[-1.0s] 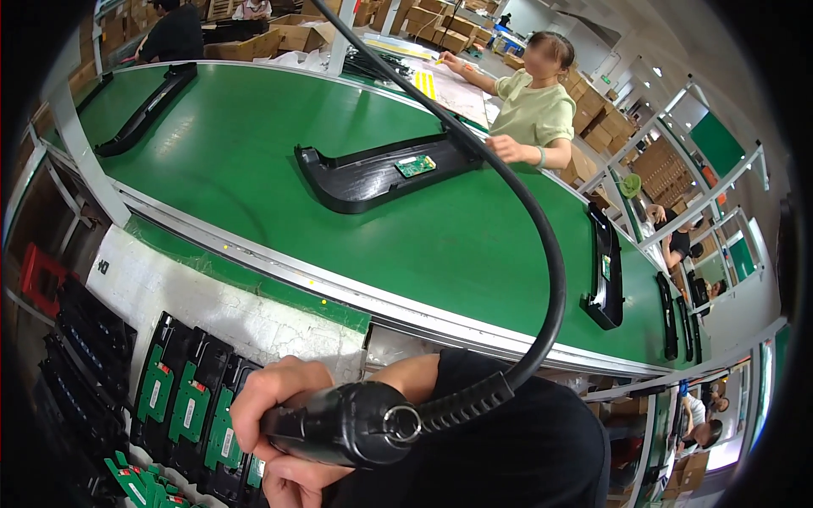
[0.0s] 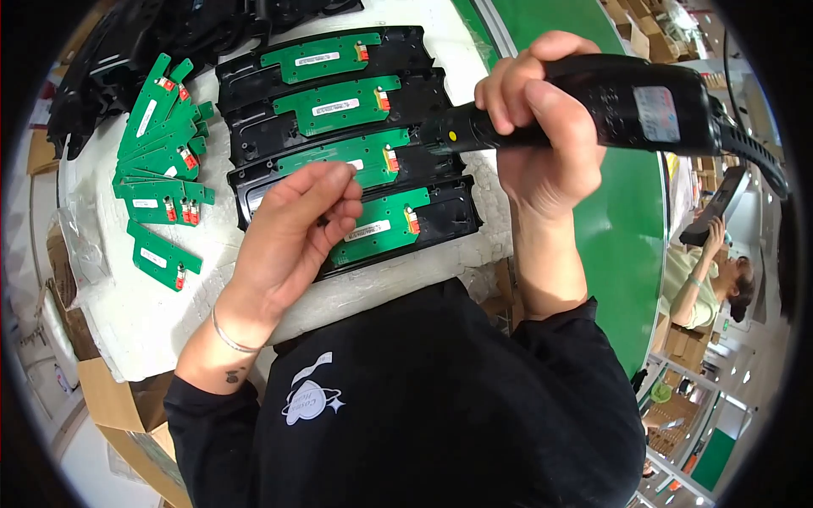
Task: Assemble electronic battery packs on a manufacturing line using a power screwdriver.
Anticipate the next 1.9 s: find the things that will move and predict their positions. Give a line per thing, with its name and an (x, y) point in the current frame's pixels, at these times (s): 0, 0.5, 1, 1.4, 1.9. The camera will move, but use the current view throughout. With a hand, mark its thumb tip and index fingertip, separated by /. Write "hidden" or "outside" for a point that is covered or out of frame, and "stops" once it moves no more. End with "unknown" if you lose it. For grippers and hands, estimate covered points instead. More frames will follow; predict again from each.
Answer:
black corded power screwdriver: (594, 105) (560, 75) (508, 45) (580, 65) (602, 226)
left hand: (329, 165)/(347, 172) (374, 133)/(379, 139) (362, 135)/(374, 138) (309, 133)/(327, 126) (305, 168)/(325, 143)
right hand: (551, 95)/(537, 41) (484, 74)/(487, 41) (425, 80)/(431, 59) (525, 86)/(543, 51) (563, 254)/(599, 205)

